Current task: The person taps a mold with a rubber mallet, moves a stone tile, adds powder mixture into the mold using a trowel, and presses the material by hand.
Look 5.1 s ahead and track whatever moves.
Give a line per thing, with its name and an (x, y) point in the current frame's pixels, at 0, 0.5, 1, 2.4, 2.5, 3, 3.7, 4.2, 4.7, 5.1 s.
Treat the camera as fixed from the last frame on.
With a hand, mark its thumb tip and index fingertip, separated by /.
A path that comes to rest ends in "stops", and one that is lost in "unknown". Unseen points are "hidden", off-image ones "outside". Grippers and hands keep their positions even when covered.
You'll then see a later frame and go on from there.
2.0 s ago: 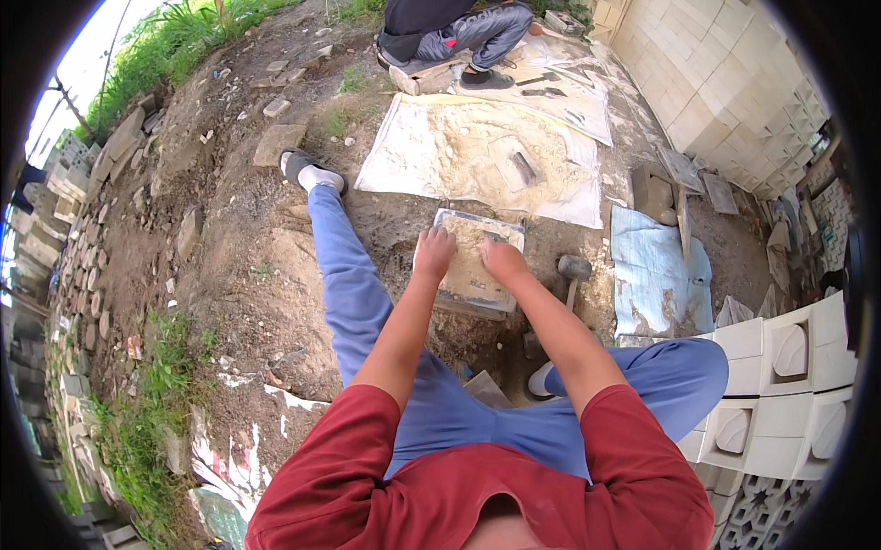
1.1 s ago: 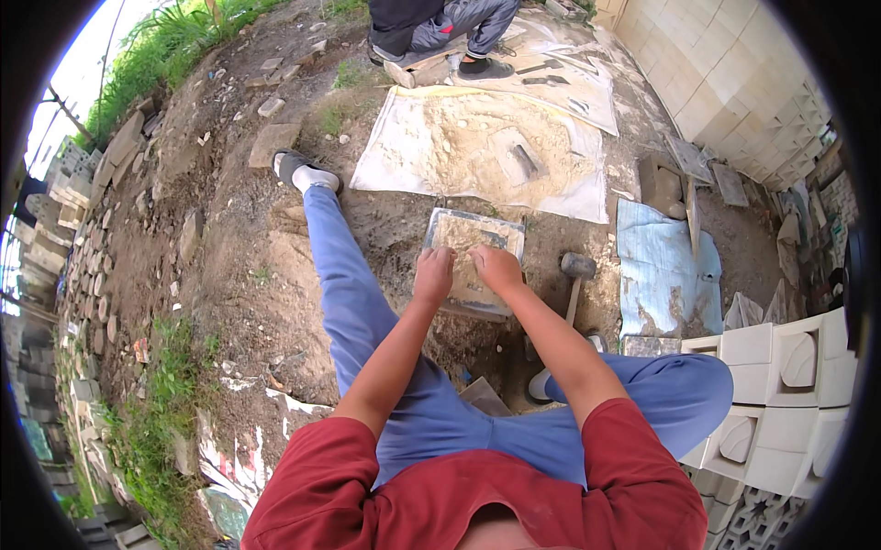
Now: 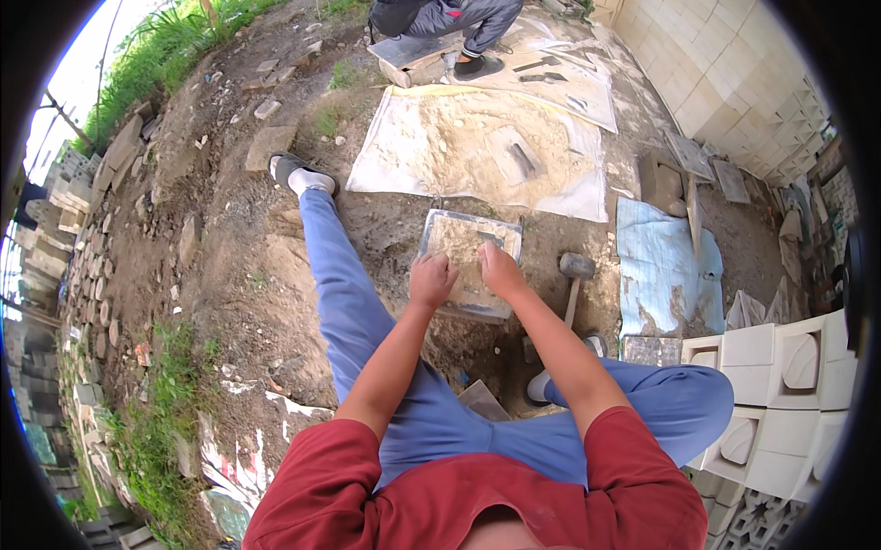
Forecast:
left hand: (451, 265)/(444, 269) (455, 262)/(447, 273) (442, 254)/(441, 243) (459, 267)/(458, 257) (459, 268)/(457, 255) (458, 268)/(449, 243) stops

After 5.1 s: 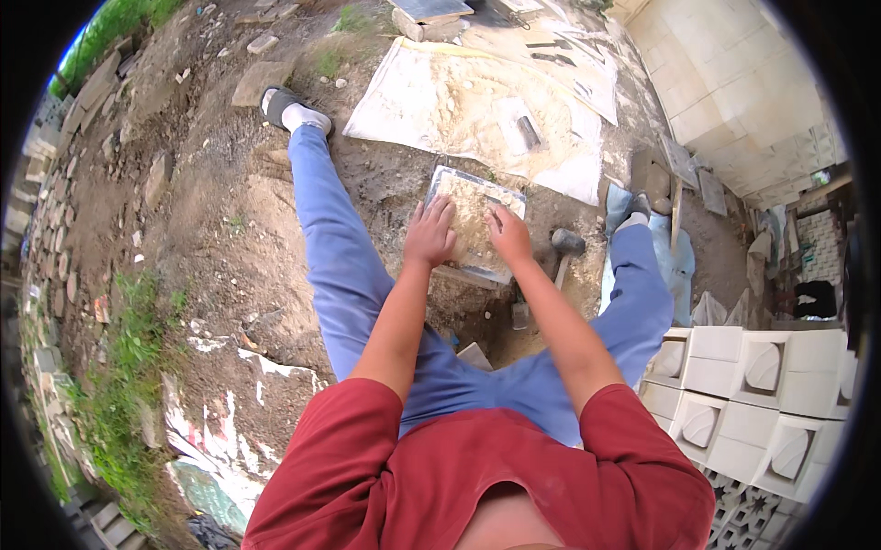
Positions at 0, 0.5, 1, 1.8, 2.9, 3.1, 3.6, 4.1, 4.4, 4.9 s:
left hand: (449, 230)/(451, 202) (452, 220)/(449, 198) (443, 219)/(439, 197) (437, 220)/(434, 199) (459, 240)/(438, 207) (451, 242)/(435, 212) (452, 242)/(440, 213) (453, 239)/(443, 212) unknown
right hand: (486, 219)/(489, 211) (472, 234)/(498, 207) (465, 214)/(481, 188) (483, 197)/(480, 194) (477, 212)/(475, 213) (476, 215)/(472, 213) (481, 220)/(477, 220) (486, 216)/(486, 214) (484, 219)/(484, 217) (480, 219)/(485, 217)

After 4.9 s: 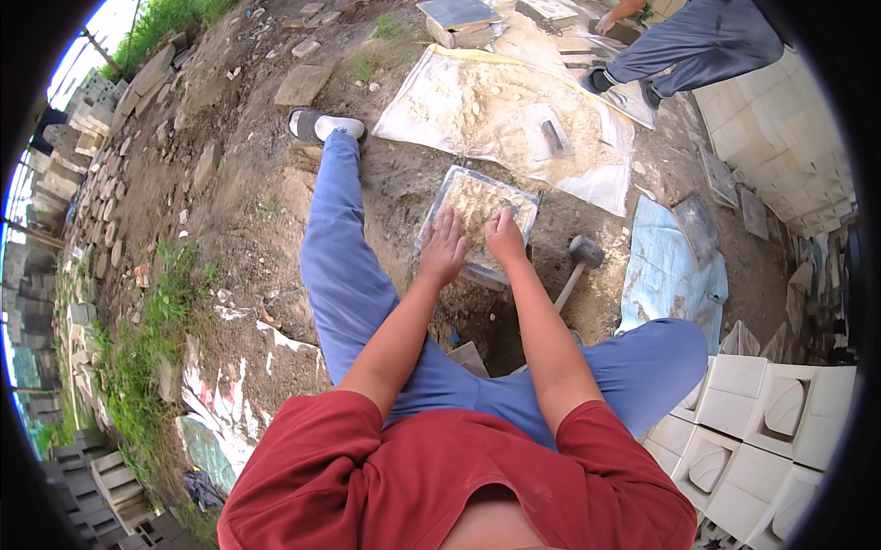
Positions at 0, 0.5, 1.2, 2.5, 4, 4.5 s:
right hand: (490, 220)/(497, 219) (485, 219)/(492, 216) (486, 212)/(483, 211) (484, 215)/(493, 218) (495, 208)/(508, 192) (499, 227)/(505, 210)

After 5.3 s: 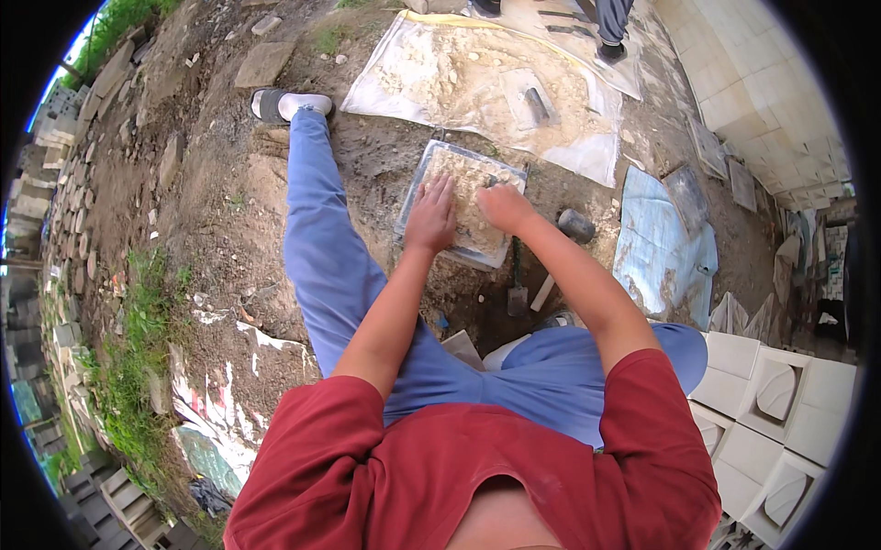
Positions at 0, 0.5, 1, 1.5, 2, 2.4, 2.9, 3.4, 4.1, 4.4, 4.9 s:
small green-handled trowel: (516, 278) (516, 278) (516, 278) (516, 278) (516, 278) (516, 278) (516, 278) (520, 274) (526, 274) (554, 266) (553, 190)
right hand: (478, 203)/(487, 203) (484, 204)/(486, 201) (479, 205)/(485, 204) (495, 199)/(492, 197) (481, 198)/(480, 190) (561, 221)/(566, 217) (544, 257)/(555, 257) (501, 256)/(513, 251) (517, 251)/(508, 263) (549, 243)/(547, 256) (538, 210)/(536, 210)

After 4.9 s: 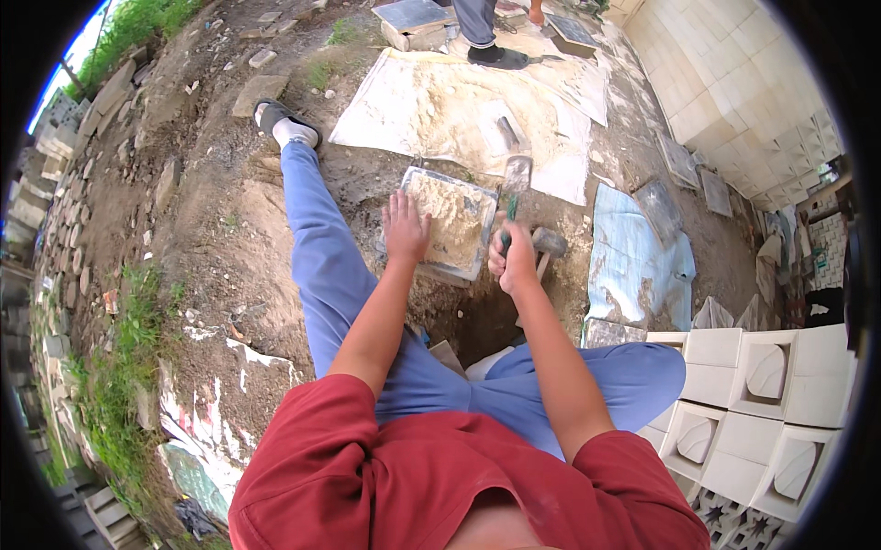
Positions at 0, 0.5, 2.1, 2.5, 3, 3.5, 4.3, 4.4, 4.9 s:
small green-handled trowel: (513, 197) (481, 209) (458, 234) (449, 224) (455, 228) (449, 232) (425, 234) (433, 228) (431, 242)
left hand: (427, 213)/(409, 193) (422, 215)/(411, 193) (420, 228)/(399, 228) (412, 220)/(390, 208) (420, 215)/(412, 192) (415, 209)/(416, 184) (377, 217)/(386, 198) stops
right hand: (508, 224)/(506, 224) (477, 220)/(478, 236) (462, 238)/(470, 257) (455, 230)/(463, 251) (465, 240)/(470, 257) (463, 241)/(475, 259) (438, 242)/(453, 258) (441, 241)/(455, 257) (437, 257)/(453, 275)

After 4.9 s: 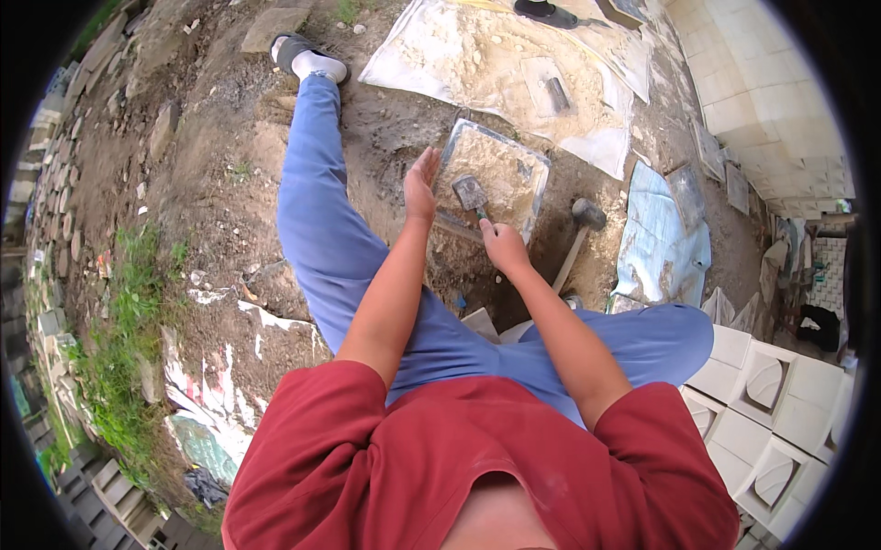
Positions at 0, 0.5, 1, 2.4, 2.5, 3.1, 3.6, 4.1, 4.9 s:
small green-handled trowel: (478, 208) (481, 208) (455, 215) (517, 194) (510, 191) (456, 193) (456, 206) (450, 221) (469, 202)
left hand: (411, 166)/(426, 149) (411, 164)/(439, 157) (410, 170)/(436, 163) (477, 189)/(467, 157) (474, 186)/(463, 156) (420, 162)/(430, 147) (412, 163)/(431, 149) (405, 168)/(430, 152) (429, 169)/(439, 151)
right hand: (477, 221)/(489, 239) (480, 229)/(475, 257) (466, 231)/(458, 265) (518, 216)/(504, 244) (515, 212)/(503, 243) (459, 216)/(451, 250) (460, 231)/(444, 262) (444, 242)/(430, 272) (462, 223)/(452, 258)

